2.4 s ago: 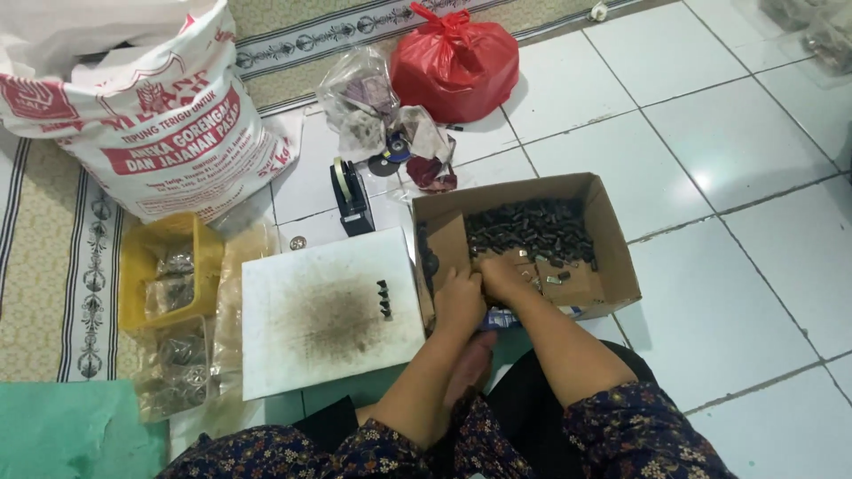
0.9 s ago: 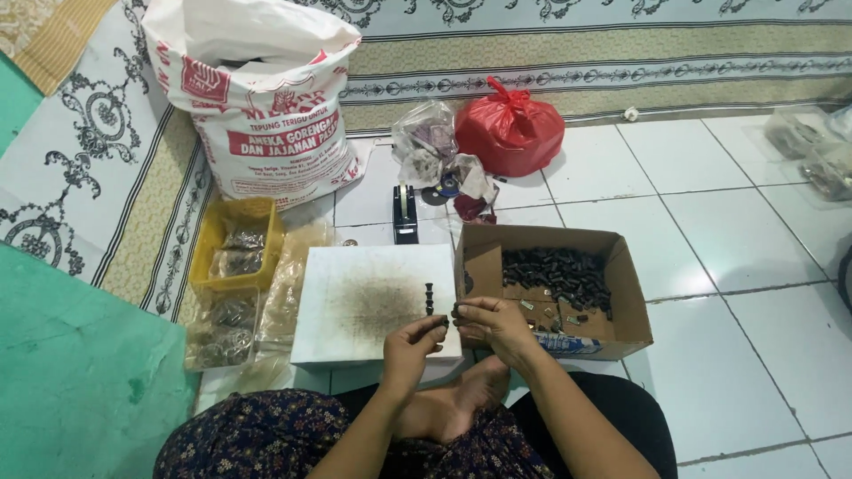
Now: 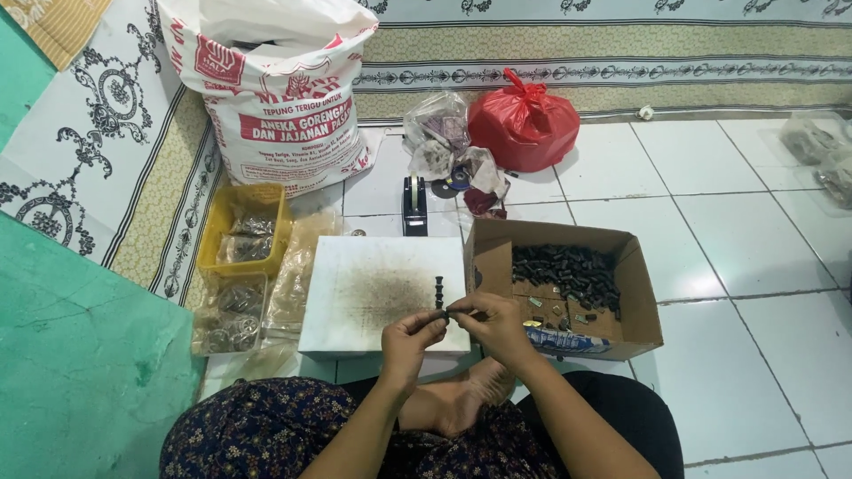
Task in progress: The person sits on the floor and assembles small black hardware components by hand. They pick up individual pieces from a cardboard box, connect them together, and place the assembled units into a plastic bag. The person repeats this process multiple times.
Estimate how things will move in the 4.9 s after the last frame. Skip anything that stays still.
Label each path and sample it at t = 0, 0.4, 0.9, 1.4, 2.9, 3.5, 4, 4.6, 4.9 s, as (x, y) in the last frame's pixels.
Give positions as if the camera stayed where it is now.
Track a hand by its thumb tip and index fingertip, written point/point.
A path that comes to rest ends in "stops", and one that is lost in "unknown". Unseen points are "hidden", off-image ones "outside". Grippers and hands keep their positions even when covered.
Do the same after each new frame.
small black hardware component: (445, 314) (453, 326) (461, 331) (461, 329) (439, 269) stops
left hand: (447, 320)/(442, 313) (453, 330)/(450, 323) (457, 331)/(455, 326) (459, 329)/(456, 325) (424, 265)/(427, 250) (521, 316)/(533, 304) (517, 315)/(523, 304) stops
right hand: (454, 312)/(449, 306) (461, 329)/(457, 318) (462, 336)/(463, 328) (463, 336)/(463, 327) (455, 268)/(447, 258) (517, 309)/(518, 299) (502, 317)/(502, 306) (507, 321)/(505, 293) (512, 322)/(508, 307)

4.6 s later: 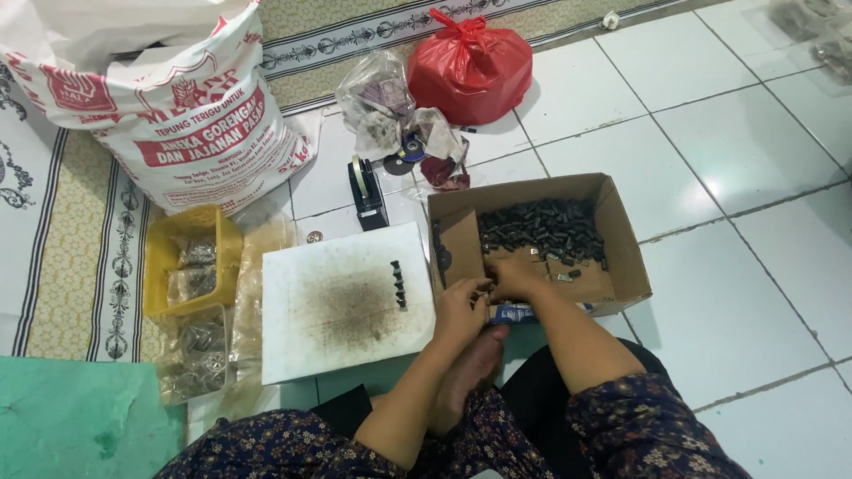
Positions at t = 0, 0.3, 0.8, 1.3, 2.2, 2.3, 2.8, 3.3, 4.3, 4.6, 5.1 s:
small black hardware component: hidden hidden hidden hidden hidden hidden hidden (459, 279) (450, 321) (455, 321) (444, 314)
left hand: (483, 294)/(488, 281) (485, 294)/(490, 284) (487, 296)/(487, 289) (484, 296)/(488, 285) (485, 267)/(482, 263) (485, 270)/(483, 262) (484, 290)/(481, 280) (456, 304)/(444, 294) (448, 334)/(445, 324) (447, 331)/(444, 319) (444, 324)/(437, 313)
right hand: (485, 298)/(479, 267) (494, 295)/(489, 278) (520, 275)/(518, 261) (521, 282)/(524, 268) (515, 270)/(516, 264) (544, 278)/(545, 267) (545, 276)/(550, 271) (459, 282)/(456, 275) (449, 327)/(445, 325) (459, 330)/(450, 322) (444, 319)/(442, 310)

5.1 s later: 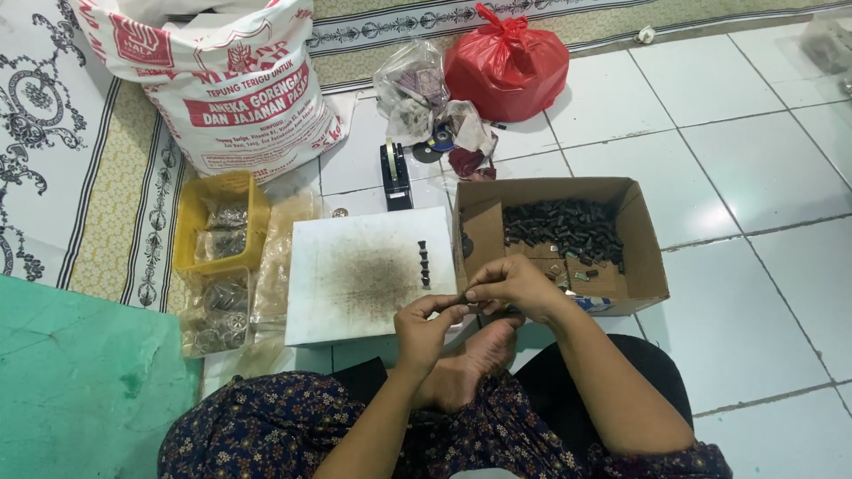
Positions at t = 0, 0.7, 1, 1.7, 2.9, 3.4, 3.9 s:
small black hardware component: (463, 298) (462, 301) (466, 302) (453, 298) (413, 283) (409, 289) (405, 294)
left hand: (466, 305)/(460, 294) (463, 307)/(457, 298) (465, 307)/(459, 298) (457, 302)/(450, 291) (407, 286)/(404, 277) (462, 289)/(466, 277) (540, 284)/(540, 276)
right hand: (468, 299)/(466, 291) (462, 306)/(462, 301) (467, 306)/(466, 297) (457, 302)/(456, 297) (421, 280)/(420, 280) (574, 230)/(580, 220) (570, 255)/(569, 244)

